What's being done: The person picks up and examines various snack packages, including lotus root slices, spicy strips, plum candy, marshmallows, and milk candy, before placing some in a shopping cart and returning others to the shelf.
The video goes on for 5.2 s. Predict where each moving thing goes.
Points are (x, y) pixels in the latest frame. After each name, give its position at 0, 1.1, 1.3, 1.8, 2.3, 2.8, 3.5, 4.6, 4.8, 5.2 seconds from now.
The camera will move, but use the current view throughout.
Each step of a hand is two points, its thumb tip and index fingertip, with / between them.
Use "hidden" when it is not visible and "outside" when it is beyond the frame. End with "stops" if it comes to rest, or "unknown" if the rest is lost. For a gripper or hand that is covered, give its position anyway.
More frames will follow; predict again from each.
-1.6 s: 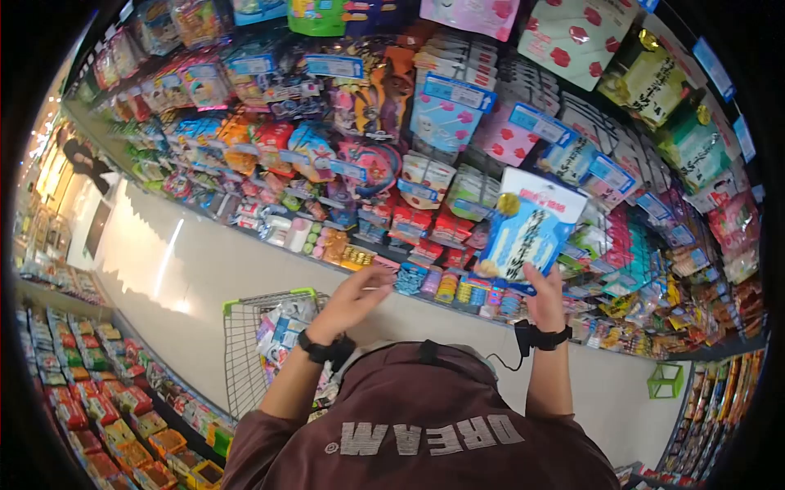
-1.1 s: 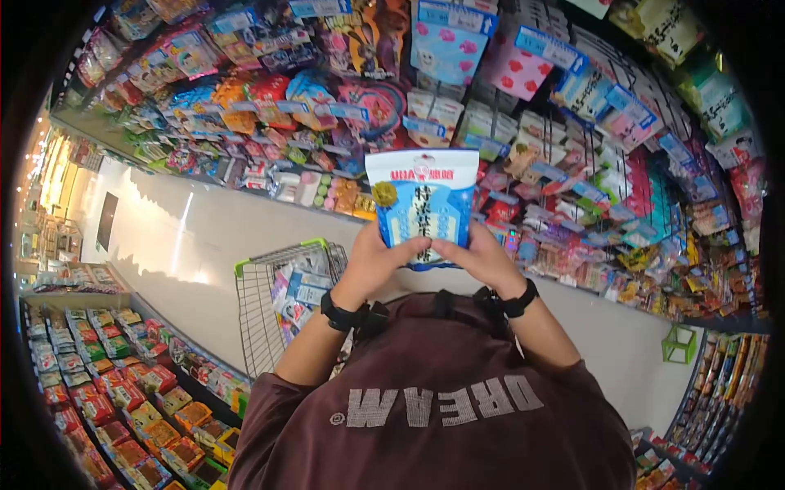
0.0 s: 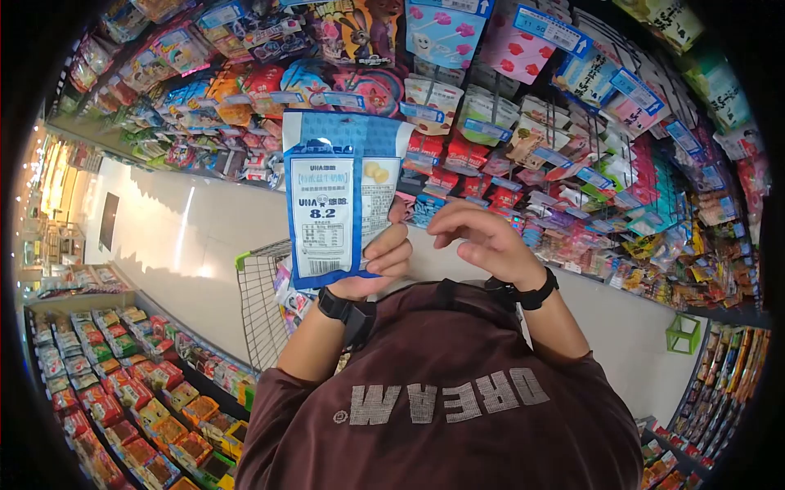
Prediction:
blue salted milk candy bag: (343, 198) (268, 240) (263, 264) (311, 284) (309, 291) stops
blue salted milk candy bag: (587, 73) (587, 73) (584, 74) (580, 75) (609, 143) (546, 226) (592, 244) (593, 254) (602, 254) (583, 250)
left hand: (362, 205)/(394, 216) (280, 271)/(275, 253) (270, 291)/(269, 279) (306, 301)/(305, 298) (362, 247)/(364, 240) (523, 245)/(510, 219) (567, 264)/(555, 235) (582, 282)/(573, 258) (589, 283)/(575, 252) (577, 276)/(564, 257)
right hand: (461, 251)/(434, 233) (591, 113)/(601, 108) (601, 95)/(606, 90) (595, 84)/(602, 81) (612, 153)/(611, 139) (534, 238)/(530, 224) (573, 263)/(578, 257) (594, 276)/(584, 259) (603, 276)/(593, 261) (591, 289)/(588, 271)

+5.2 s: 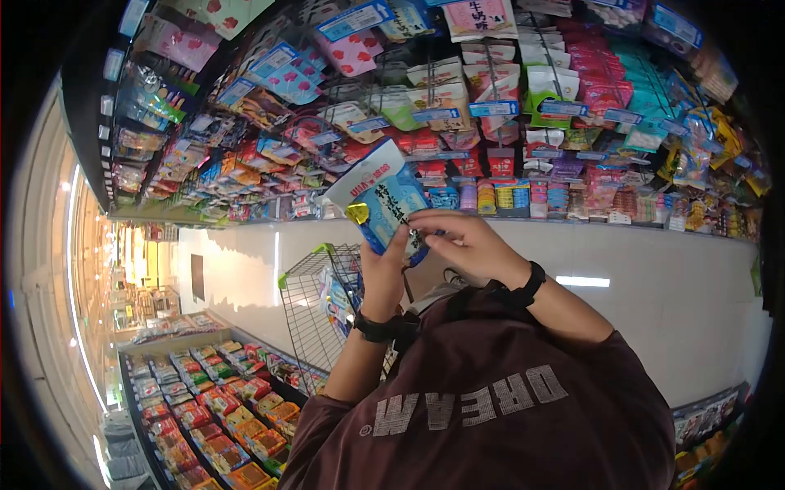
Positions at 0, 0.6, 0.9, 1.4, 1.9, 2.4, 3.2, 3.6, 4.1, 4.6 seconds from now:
blue salted milk candy bag: (381, 203) (380, 245) (314, 277) (290, 311) (340, 295) (307, 293) stops
blue salted milk candy bag: (406, 18) (406, 18) (406, 18) (406, 18) (406, 18) (407, 17) (385, 92) (344, 170) (361, 187) (384, 178)
left hand: (408, 230)/(401, 214) (377, 259)/(380, 249) (310, 284)/(314, 283) (287, 317)/(294, 312) (358, 308)/(360, 309) (316, 264)/(318, 265) (320, 261)/(321, 260) (278, 207)/(304, 200) (324, 207)/(338, 192) (344, 215)/(352, 195)
right hand: (432, 239)/(421, 220) (403, 258)/(400, 243) (410, 243)/(406, 231) (347, 222)/(348, 213) (348, 166)/(354, 154) (379, 31)/(402, 16) (351, 114)/(366, 98) (321, 183)/(329, 169) (350, 191)/(355, 183) (400, 148)/(382, 160)

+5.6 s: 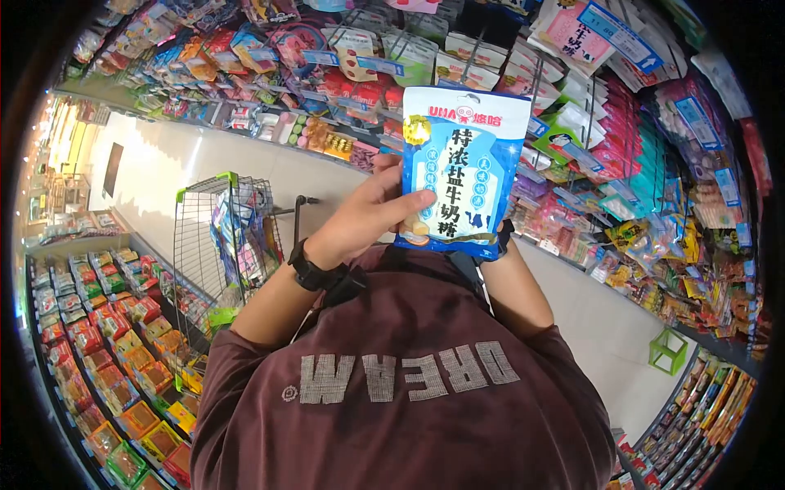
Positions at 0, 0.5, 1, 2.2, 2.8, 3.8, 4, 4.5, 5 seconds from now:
blue salted milk candy bag: (460, 171) (419, 160) (361, 135) (204, 146) (160, 206) (234, 212) (244, 214) (268, 211) (256, 201)
pink and white milk candy bag: (579, 32) (579, 32) (579, 32) (579, 32) (579, 32) (579, 32) (579, 32) (573, 34) (569, 66)
left hand: (425, 198)/(432, 184) (409, 203)/(408, 168) (352, 171)/(349, 139) (201, 163)/(205, 151) (155, 213)/(167, 206) (256, 221)/(252, 219) (269, 228)/(260, 233) (298, 234)/(289, 240) (286, 194)/(286, 190)
right hand: (462, 143)/(399, 143) (432, 136)/(381, 138) (375, 129)/(343, 128) (242, 138)/(252, 119) (308, 69)/(318, 59) (564, 86)/(581, 83) (579, 70)/(603, 72) (577, 46)/(575, 42) (578, 87)/(578, 74)

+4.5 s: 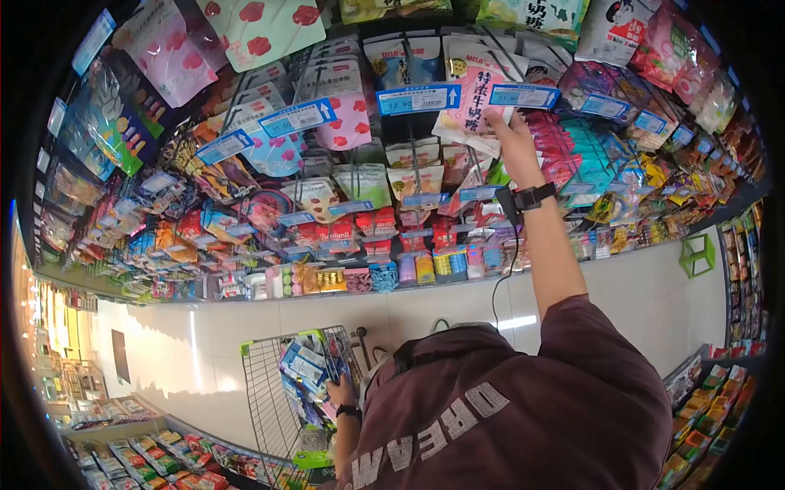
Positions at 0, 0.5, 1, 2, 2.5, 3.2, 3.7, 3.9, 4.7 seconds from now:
blue salted milk candy bag: (307, 365) (290, 361) stops
pink and white milk candy bag: (480, 99) (495, 139) (376, 260) (337, 302) (349, 292) (312, 280) (320, 324) (320, 325) (257, 361)
left hand: (343, 374)/(336, 381) (321, 346)/(318, 342) (361, 300)/(359, 279) (301, 324)/(323, 308) (346, 332)/(343, 308) (354, 324)/(318, 293) (333, 349)/(320, 327) (317, 341)/(314, 328) (226, 386)/(236, 377)
right hand: (490, 114)/(486, 107) (512, 158)/(505, 144) (394, 283)/(390, 267) (329, 321)/(328, 292) (348, 306)/(347, 281) (365, 331)/(333, 296) (347, 322)/(344, 316) (344, 323)/(342, 317) (363, 149)/(375, 130)

